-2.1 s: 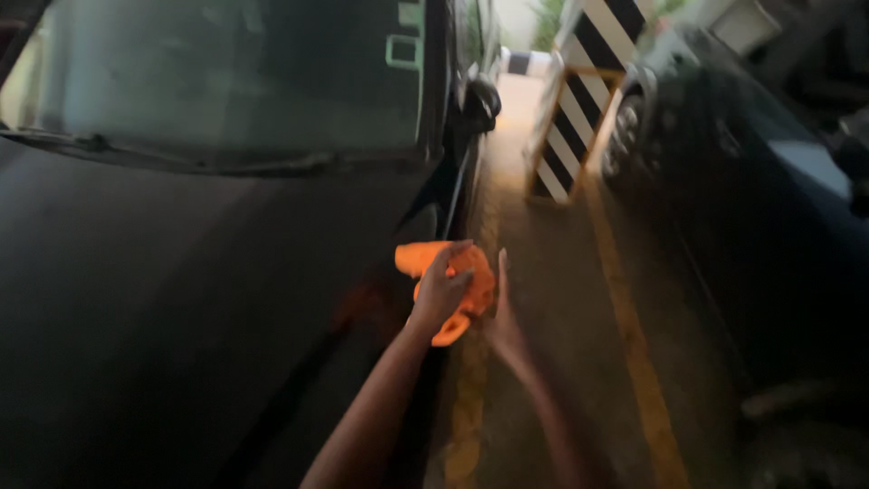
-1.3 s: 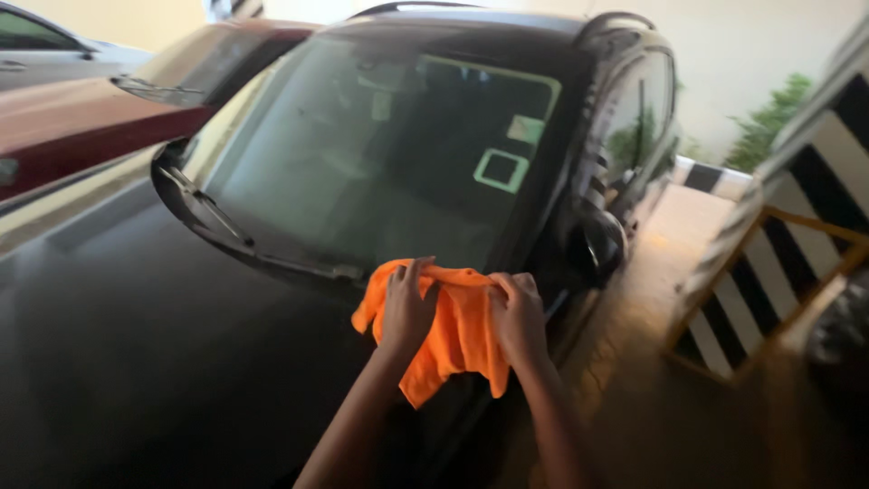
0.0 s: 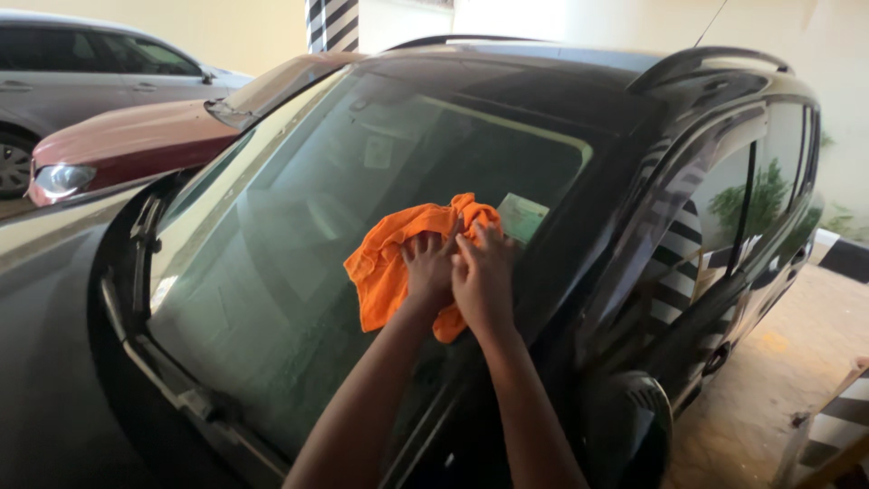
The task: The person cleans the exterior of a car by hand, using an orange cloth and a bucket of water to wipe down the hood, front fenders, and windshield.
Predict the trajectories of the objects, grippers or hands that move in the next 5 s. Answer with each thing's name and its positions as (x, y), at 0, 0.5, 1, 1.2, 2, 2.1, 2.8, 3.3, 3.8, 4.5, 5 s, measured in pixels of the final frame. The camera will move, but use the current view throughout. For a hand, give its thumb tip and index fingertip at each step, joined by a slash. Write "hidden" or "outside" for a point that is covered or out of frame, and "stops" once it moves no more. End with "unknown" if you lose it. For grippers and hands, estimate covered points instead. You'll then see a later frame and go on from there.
orange cloth: (418, 261) (433, 254) (485, 219) (516, 185) (434, 222) (444, 234) (539, 159) (499, 132) (458, 120) (399, 163) (355, 219)
left hand: (471, 261)/(457, 221) (383, 249)/(382, 222) (363, 249)/(349, 235) (409, 226)/(394, 209) (404, 208)/(381, 199) (394, 206)/(380, 200) (395, 185)/(384, 183) (397, 179)/(379, 178) (400, 179)/(378, 179) (391, 176)/(358, 169) (318, 190)/(299, 199)
right hand: (457, 256)/(462, 235) (397, 216)/(459, 201) (470, 198)/(505, 164) (498, 162)/(542, 135) (403, 231)/(408, 185) (410, 232)/(424, 190) (531, 131)/(587, 109) (487, 108)/(529, 82) (438, 103)/(473, 75) (383, 148)/(386, 124) (335, 205)/(334, 179)

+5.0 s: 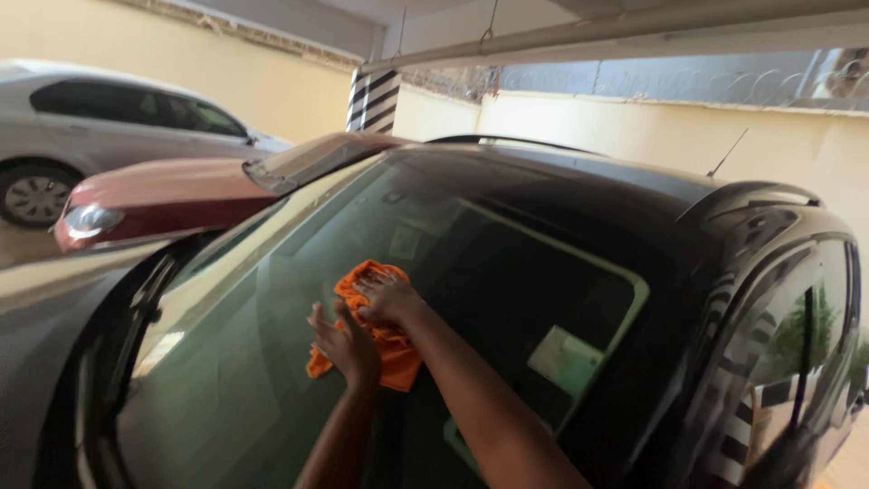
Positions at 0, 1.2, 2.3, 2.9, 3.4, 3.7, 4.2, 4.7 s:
orange cloth: (372, 326) (447, 384) (459, 260) (446, 221) (405, 233) (343, 274) (237, 367) outside
left hand: (340, 304)/(317, 305) (483, 412)/(441, 355) (240, 383)/(222, 375) (295, 314)/(274, 310) (301, 309)/(281, 306) (276, 311)/(260, 308) (190, 366)/(173, 366) (77, 487)/(59, 484)
right hand: (354, 309)/(356, 278) (460, 345)/(462, 323) (415, 249)/(443, 227) (410, 215)/(437, 197) (365, 235)/(385, 218) (303, 282)/(319, 257) (191, 391)/(202, 355) outside

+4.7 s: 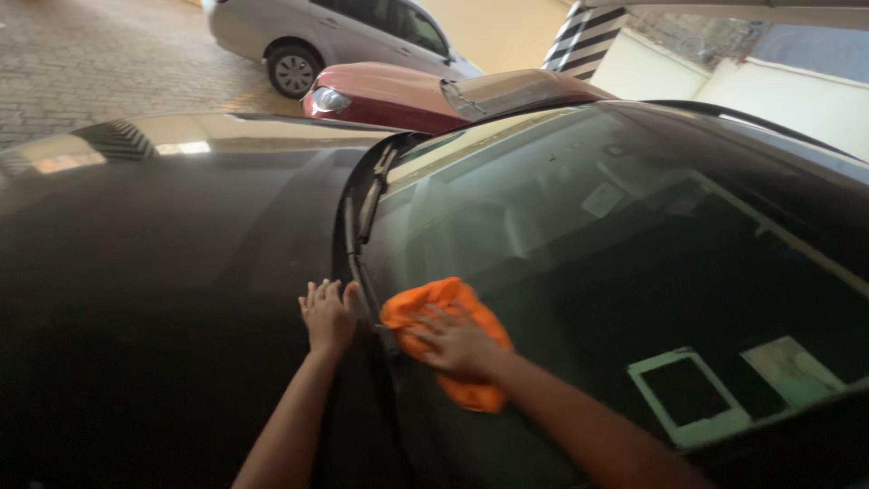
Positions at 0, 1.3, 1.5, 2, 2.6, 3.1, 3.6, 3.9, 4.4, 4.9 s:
orange cloth: (448, 340) (387, 260) (389, 266) (443, 244) (417, 318) (474, 291) (426, 300) (450, 265) (428, 288) (429, 284)
left hand: (354, 285)/(339, 279) (340, 278)/(331, 255) (339, 280)/(330, 257) (339, 283)/(333, 257) (340, 281)/(335, 257) (338, 301)/(334, 277) (339, 309)/(336, 284) stops
right hand: (426, 356)/(414, 330) (358, 260)/(355, 248) (365, 264)/(360, 256) (409, 244)/(422, 227) (395, 331)/(389, 310) (467, 291)/(465, 272) (386, 312)/(407, 275) (422, 259)/(440, 242) (398, 303)/(406, 276) (410, 298)/(415, 266)

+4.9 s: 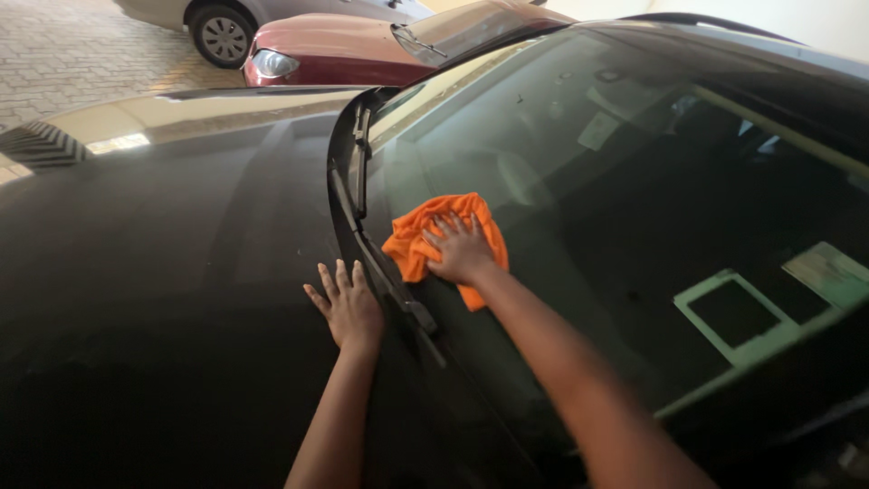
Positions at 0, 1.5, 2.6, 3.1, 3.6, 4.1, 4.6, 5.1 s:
orange cloth: (447, 244) (538, 344) (567, 374) (542, 429) (542, 457) (468, 459) (469, 477) (456, 427)
left hand: (364, 290)/(353, 260) (426, 336)/(411, 300) (430, 370)/(421, 336) (440, 376)/(430, 338) (437, 374)/(430, 337) (420, 371)/(417, 335) (414, 364)/(412, 338) (391, 370)/(385, 337)
right hand: (430, 263)/(428, 228) (519, 371)/(528, 325) (515, 396)/(545, 350) (540, 484)/(538, 446) (532, 473)/(543, 446) (434, 473)/(439, 453) outside/(455, 451) (424, 436)/(420, 399)

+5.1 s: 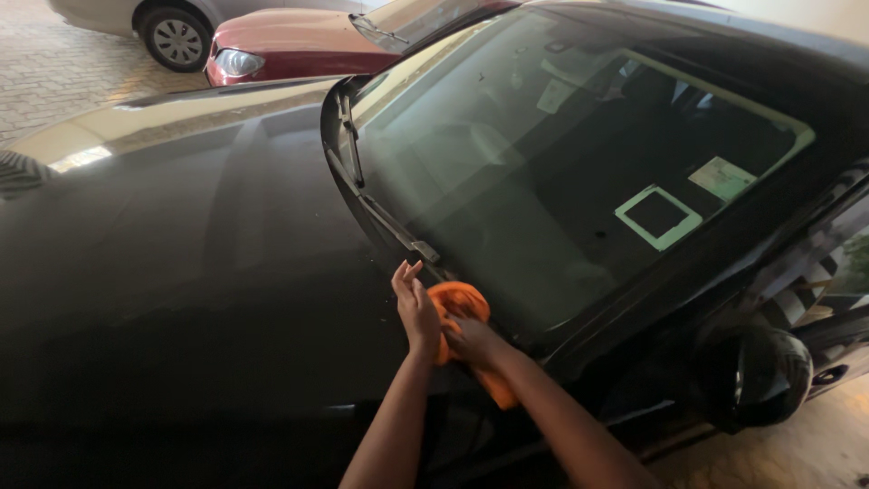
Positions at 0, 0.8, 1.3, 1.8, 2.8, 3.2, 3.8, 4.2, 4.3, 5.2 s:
orange cloth: (464, 331) (494, 360) (602, 314) (522, 371) (443, 258) (424, 225) (398, 168) (378, 172) (373, 162) (369, 139)
left hand: (414, 282)/(405, 261) (417, 276)/(408, 259) (430, 278)/(426, 265) (433, 278)/(431, 268) (421, 235)/(420, 226) (424, 223)/(411, 203) (376, 202)/(359, 189) (346, 197)/(326, 174) (339, 192)/(322, 167) (331, 183)/(318, 161)
right hand: (441, 341)/(434, 317) (497, 370)/(499, 349) (608, 313)/(614, 290) (497, 398)/(502, 371) (463, 219)/(447, 207) (422, 219)/(442, 195) (392, 190)/(385, 159) (358, 189)/(363, 177) (355, 174)/(359, 160) (369, 150)/(363, 139)

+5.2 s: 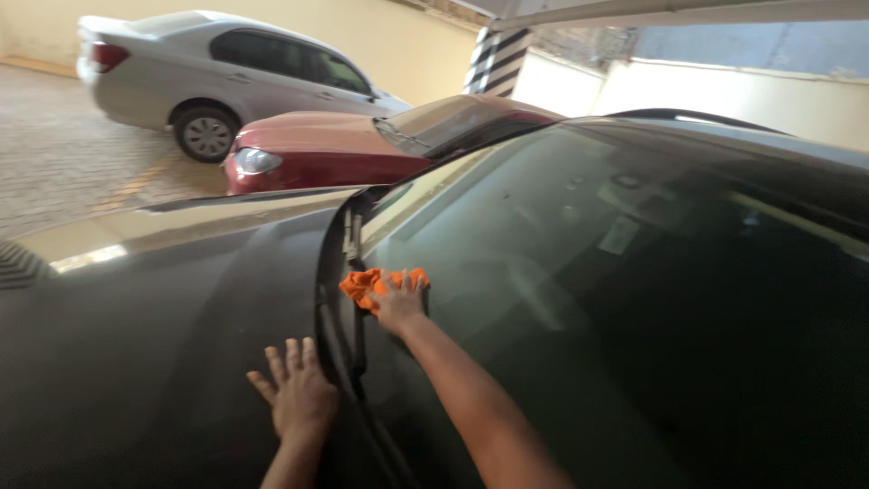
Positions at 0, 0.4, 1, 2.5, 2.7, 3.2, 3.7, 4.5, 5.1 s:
orange cloth: (382, 287) (560, 223) (394, 325) (361, 288) (362, 306) (414, 295) (454, 286) (538, 258) (567, 227)
left hand: (317, 378)/(302, 339) (311, 378)/(300, 340) (316, 378)/(304, 340) (322, 354)/(307, 323) (321, 355)/(306, 325) (322, 357)/(307, 324) (311, 362)/(302, 322) (381, 379)/(350, 369) (402, 339)/(377, 334)
right hand: (381, 302)/(374, 285) (527, 240)/(539, 228) (384, 343)/(389, 330) (335, 312)/(334, 302) (342, 338)/(337, 328) (416, 296)/(411, 272) (414, 310)/(423, 268) (518, 282)/(529, 254) (546, 241)/(556, 217)

